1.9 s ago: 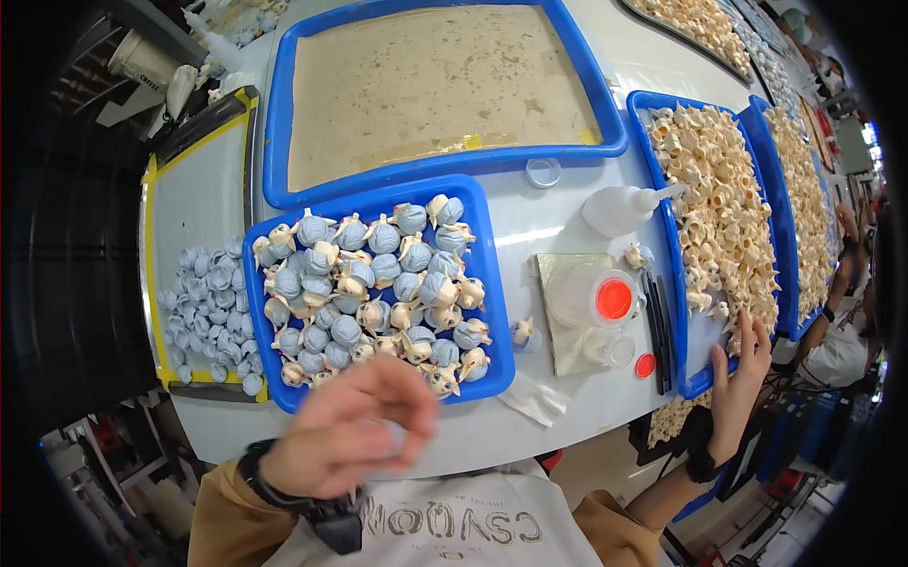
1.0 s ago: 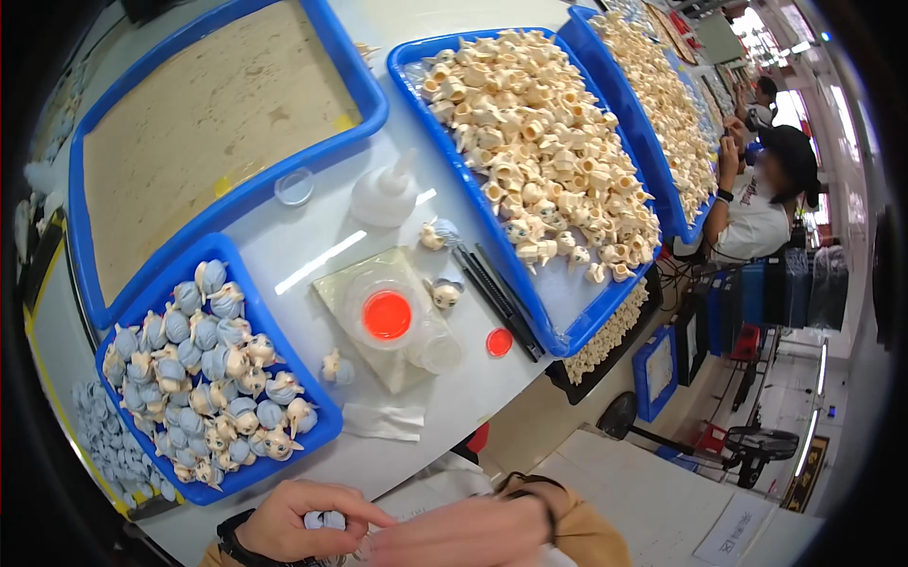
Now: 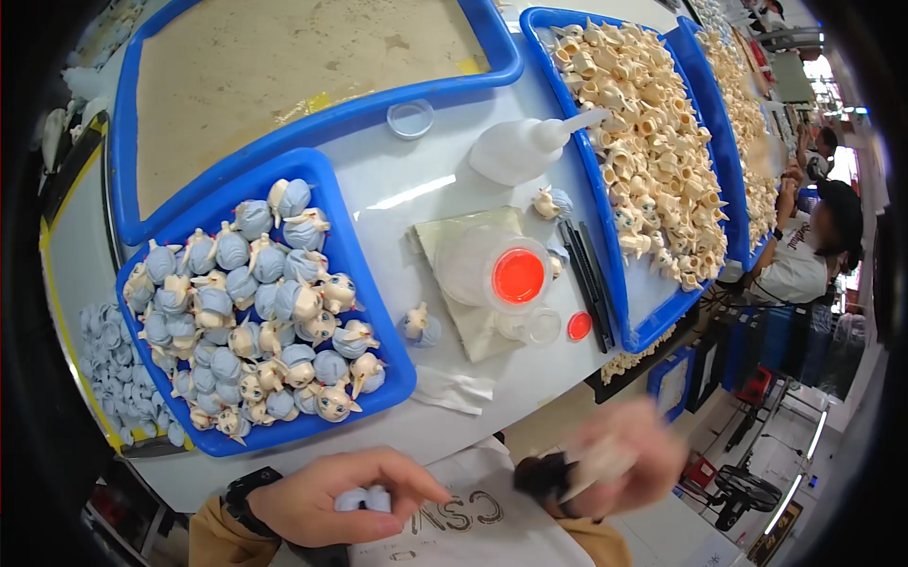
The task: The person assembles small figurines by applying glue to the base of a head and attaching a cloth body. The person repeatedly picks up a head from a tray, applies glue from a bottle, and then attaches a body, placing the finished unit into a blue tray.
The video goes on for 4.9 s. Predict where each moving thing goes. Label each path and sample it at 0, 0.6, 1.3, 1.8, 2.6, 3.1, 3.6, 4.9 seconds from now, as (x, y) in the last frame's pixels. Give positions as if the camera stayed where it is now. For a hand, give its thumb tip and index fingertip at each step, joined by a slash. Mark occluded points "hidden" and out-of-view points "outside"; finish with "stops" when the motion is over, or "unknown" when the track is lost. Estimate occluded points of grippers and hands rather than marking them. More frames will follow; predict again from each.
cream figurine head: (602, 462) (553, 336) (564, 340) (570, 347) (437, 494) (437, 499) (410, 463) hidden
light blue hair piece: (377, 500) (389, 495) (397, 487) (402, 478) (422, 477) (428, 483) (394, 452) (207, 224)
light blue hair piece: (350, 502) (347, 487) (340, 472) (339, 469) (351, 472) (360, 480) (350, 466) (401, 470)
left hand: (401, 516)/(426, 493) (400, 526)/(422, 475) (394, 513)/(407, 471) (390, 493)/(405, 453) (407, 492)/(419, 462) (422, 510)/(439, 464) (392, 473)/(420, 441) (423, 524)/(441, 451)
right hand: (541, 460)/(563, 424) (548, 353)/(570, 318) (551, 356)/(580, 329) (548, 371)/(584, 345) (419, 504)/(440, 492) (419, 520)/(439, 495) (530, 545)/(507, 461) (464, 496)/(501, 486)

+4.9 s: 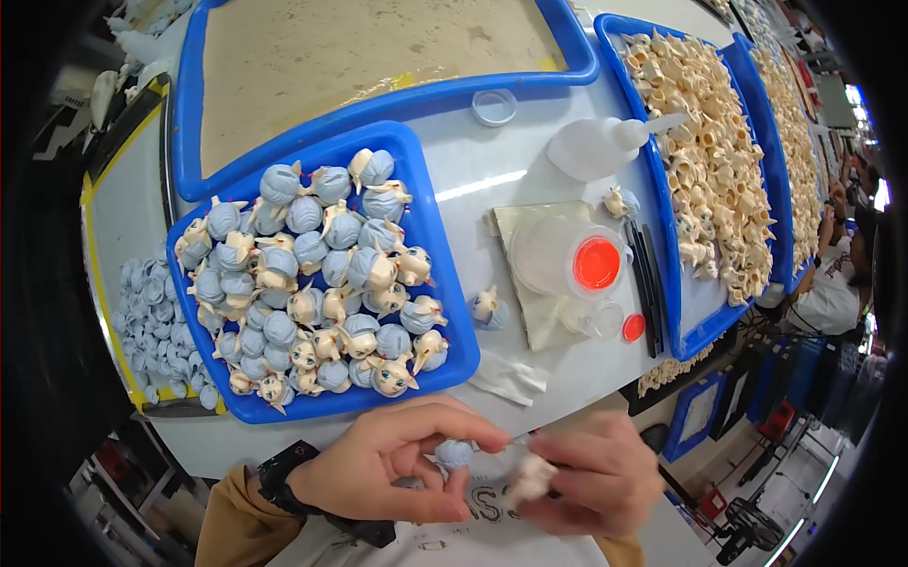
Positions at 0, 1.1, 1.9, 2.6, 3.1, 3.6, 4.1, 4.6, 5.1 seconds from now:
cream figurine head: (532, 479) (531, 497) (482, 447) (630, 335) (616, 329) (635, 342) (628, 338) (491, 482) (487, 480)
light blue hair piece: (453, 455) (425, 463) (437, 455) (464, 468) (467, 467) (468, 469) (470, 465) (465, 460) (475, 467)
left hand: (467, 513)/(496, 439) (457, 489)/(479, 456) (459, 487)/(472, 442) (455, 491)/(481, 446) (457, 496)/(471, 446) (456, 497)/(473, 447) (460, 494)/(474, 442) (444, 491)/(454, 399) (459, 494)/(470, 391)
right hand: (509, 489)/(553, 479) (500, 503)/(528, 465) (481, 480)/(479, 457) (615, 351)/(644, 317) (606, 349)/(629, 309) (617, 356)/(649, 327) (619, 352)/(643, 325) (478, 513)/(510, 471) (447, 502)/(485, 451)

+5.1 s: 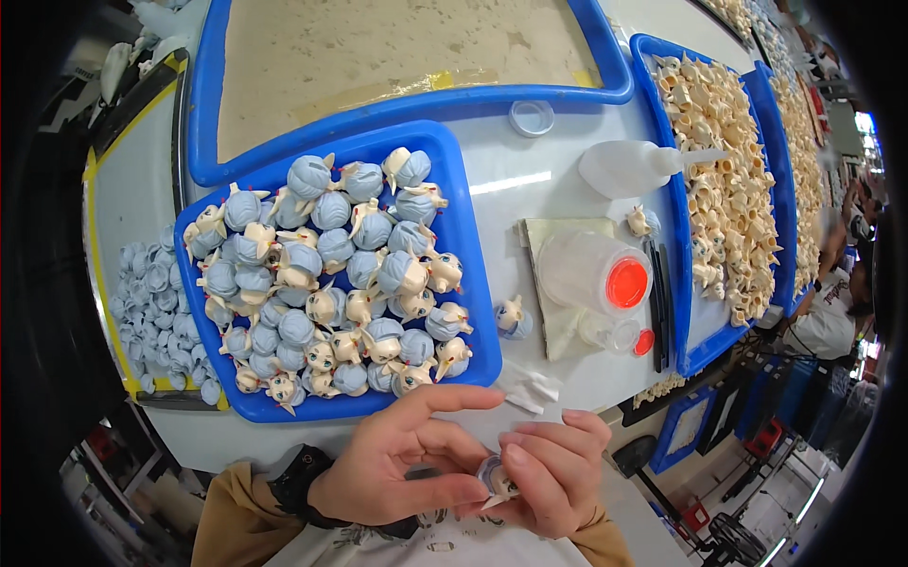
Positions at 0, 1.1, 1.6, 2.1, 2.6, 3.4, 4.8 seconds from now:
cream figurine head: (502, 485) hidden hidden hidden hidden hidden (380, 209)
bunch of light blue hair pieces: hidden hidden hidden (141, 340) (137, 336) (112, 327) (432, 480)
left hand: (475, 498)/(487, 397) (236, 384)/(158, 263) (180, 371)/(111, 304) (162, 350)/(133, 310) (152, 341)/(131, 313) (125, 332)/(122, 315) (433, 531)/(463, 474)
right hand: (461, 505)/(502, 457) (596, 501)/(623, 438) (614, 490)/(633, 422) (618, 477)/(623, 422) (600, 459)/(601, 428) (597, 449)/(598, 424) (511, 499)/(520, 498)

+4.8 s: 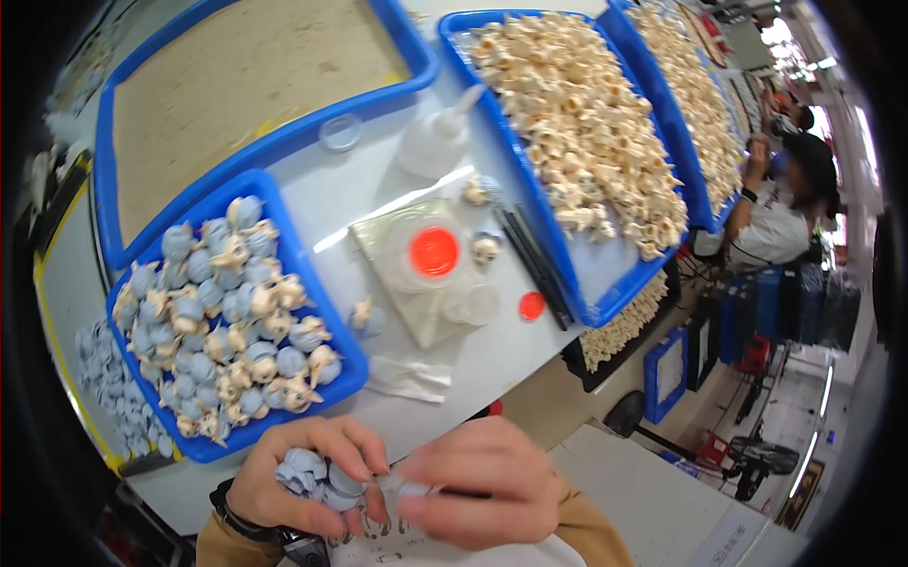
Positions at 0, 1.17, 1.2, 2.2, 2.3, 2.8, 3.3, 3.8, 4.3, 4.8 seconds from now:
cream figurine head: hidden (505, 468) (505, 468) (387, 461) (377, 458) (404, 472) (554, 391) (522, 318) (511, 317) (532, 319)
bunch of light blue hair pieces: (324, 478) (337, 450) (334, 455) (327, 455) (326, 450) (335, 455) stops
left hand: (333, 525)/(352, 469) (357, 481)/(380, 422) (359, 483)/(381, 424) (353, 476)/(379, 424) (352, 466)/(375, 415) (372, 480)/(378, 430) (353, 485)/(365, 440) (349, 481)/(365, 434) (346, 476)/(352, 431) (346, 473)/(359, 434)
right hand: (412, 490)/(397, 484) (564, 441)/(574, 416) (527, 466)/(538, 445) (380, 491)/(388, 459) (369, 484)/(376, 450) (397, 500)/(418, 466) (516, 413)/(545, 374) (512, 337)/(525, 297) (503, 337)/(506, 286) (515, 335)/(535, 296)

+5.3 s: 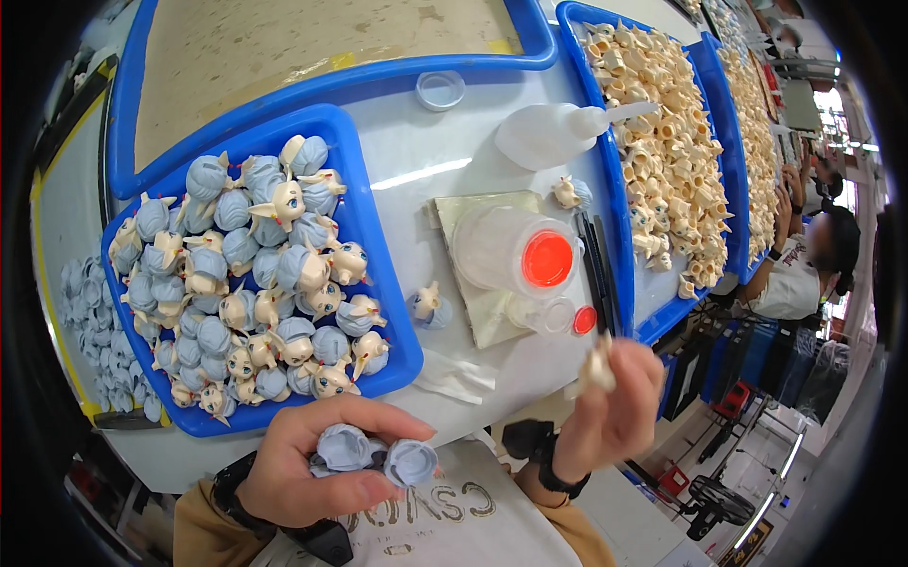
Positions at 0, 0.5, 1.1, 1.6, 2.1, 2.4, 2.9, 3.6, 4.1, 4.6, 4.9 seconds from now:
cream figurine head: (597, 371) (445, 471) (432, 486) (333, 319) stops
cream figurine head: hidden hidden hidden hidden hidden (446, 532) (417, 523) (441, 452) (589, 352) (575, 328) (575, 327)
bunch of light blue hair pieces: (369, 454) (359, 456) (358, 464) (256, 536) (375, 484) (401, 512) (384, 512) (383, 450) (367, 462) (358, 458) (356, 464)
left hand: (390, 478)/(400, 431) (409, 490)/(432, 429) (395, 491)/(406, 454) outside/(335, 564) (428, 548)/(445, 483) (431, 562)/(437, 525) outside/(411, 544) (407, 481)/(425, 434) (344, 457)/(398, 441) (317, 452)/(394, 433) (329, 464)/(395, 434)
right hand: (565, 385)/(603, 355) (424, 502)/(457, 466) (406, 497)/(421, 444) (568, 412)/(577, 348) (667, 290)/(676, 269) (455, 547)/(465, 517) (435, 522)/(416, 510) (428, 474)/(451, 439) (563, 377)/(602, 343) (562, 345)/(593, 313) (558, 339)/(593, 312)

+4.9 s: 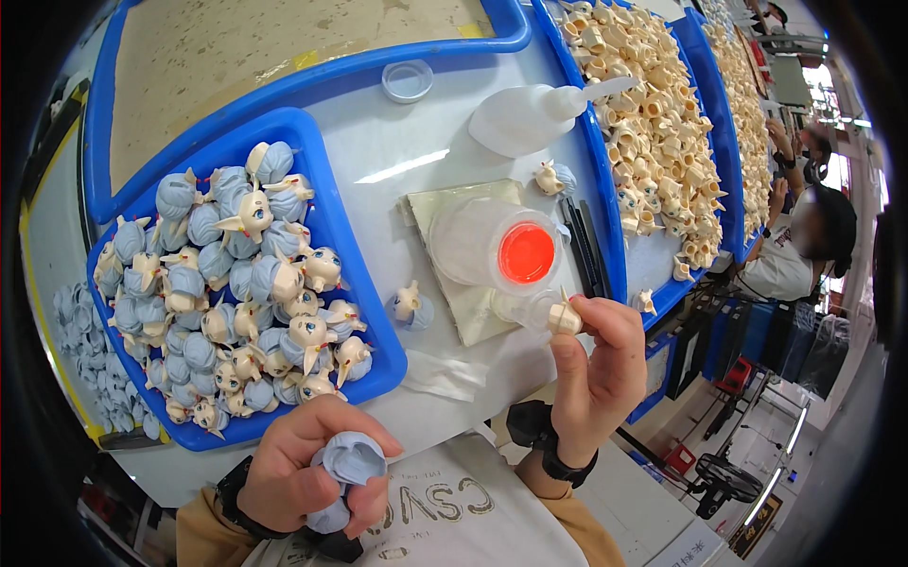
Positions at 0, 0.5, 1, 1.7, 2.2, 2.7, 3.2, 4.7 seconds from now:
cream figurine head: (565, 319) (552, 315) (562, 320) (436, 475) (448, 493) (446, 497) (439, 487) hidden
bunch of light blue hair pieces: (346, 475) (358, 482) (363, 473) (358, 466) (363, 483) (366, 478) (366, 478) (370, 488)
left hand: (316, 478)/(385, 441) (355, 518)/(401, 462) (369, 508)/(403, 457) (401, 497)/(414, 462) (421, 519)/(417, 490) (417, 511)/(418, 484) (420, 508)/(423, 484) (382, 510)/(407, 467)
right hand: (549, 332)/(583, 303) (543, 335)/(574, 297) (544, 337)/(582, 311) (427, 506)/(456, 467) (437, 518)/(460, 480) (430, 520)/(459, 484) (408, 516)/(439, 474) (645, 313)/(655, 287)

